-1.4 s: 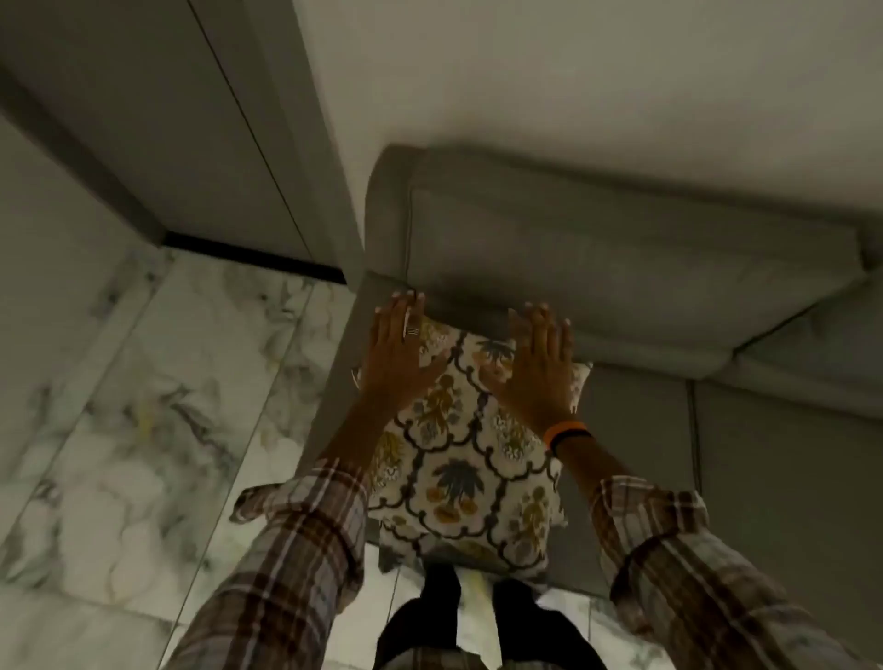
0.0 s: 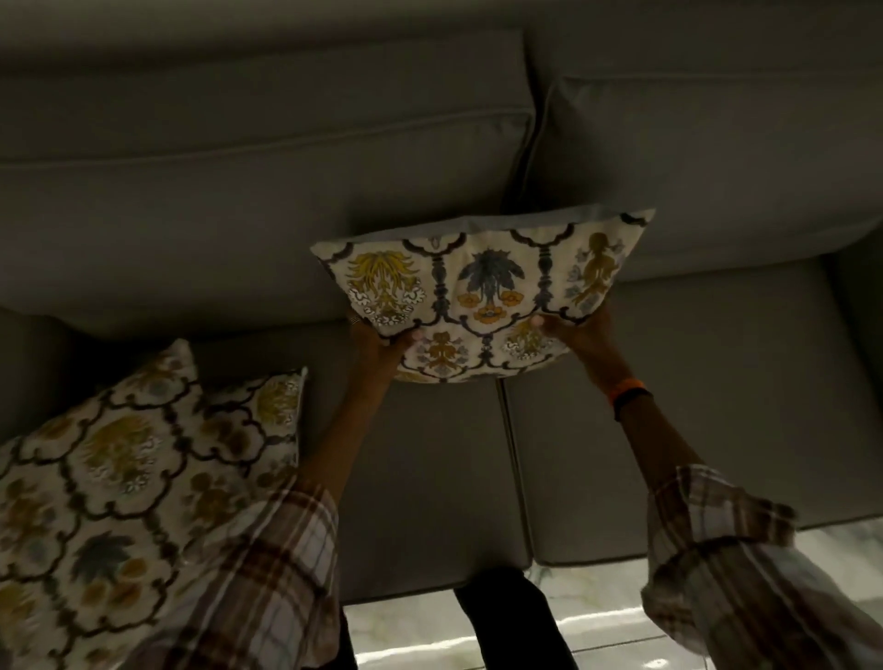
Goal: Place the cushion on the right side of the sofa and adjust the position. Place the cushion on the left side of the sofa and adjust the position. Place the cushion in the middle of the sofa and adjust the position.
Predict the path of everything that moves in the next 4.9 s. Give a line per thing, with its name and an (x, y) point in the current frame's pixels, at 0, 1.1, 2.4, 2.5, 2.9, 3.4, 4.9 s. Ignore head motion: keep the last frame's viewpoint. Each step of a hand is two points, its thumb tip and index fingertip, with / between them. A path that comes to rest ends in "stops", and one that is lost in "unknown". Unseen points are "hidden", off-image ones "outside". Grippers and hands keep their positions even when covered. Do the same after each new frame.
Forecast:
cream floral cushion: (480, 297) (402, 311) stops
cream floral cushion: (97, 518) (40, 543) (548, 368) (619, 353) (821, 275) (855, 267) hidden
cream floral cushion: (248, 435) (248, 435) (248, 435) (248, 435) hidden hidden (219, 483)
left hand: (422, 338)/(390, 303) (30, 515)/outside (554, 456)/(488, 377) (612, 430)/(581, 358) (790, 356)/(789, 293) (846, 310)/(778, 262) (126, 474)/(110, 463)
right hand: (532, 321)/(566, 275) (113, 483)/(192, 426) (714, 355)/(682, 334) (798, 340)/(753, 321) outside outside (216, 469)/(289, 432)

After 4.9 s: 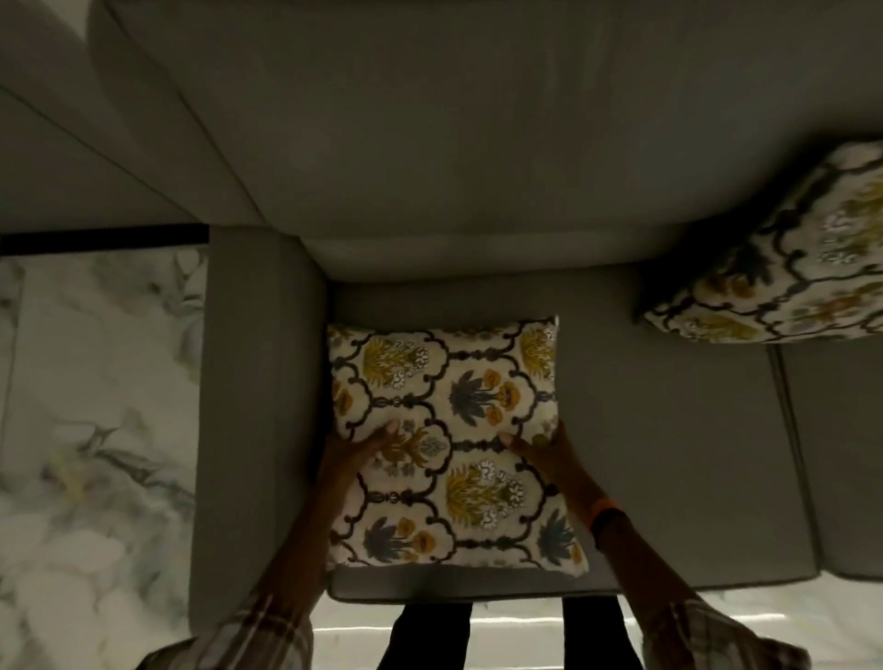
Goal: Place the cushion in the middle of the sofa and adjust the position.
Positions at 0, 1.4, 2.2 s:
cream floral cushion: (807, 269) (807, 269) (711, 258)
cream floral cushion: (448, 445) (364, 293) (364, 293)
left hand: (402, 426)/(351, 412) (651, 448)/(606, 378) (872, 300)/(783, 247)
right hand: (500, 430)/(555, 394) (721, 404)/(773, 373) outside

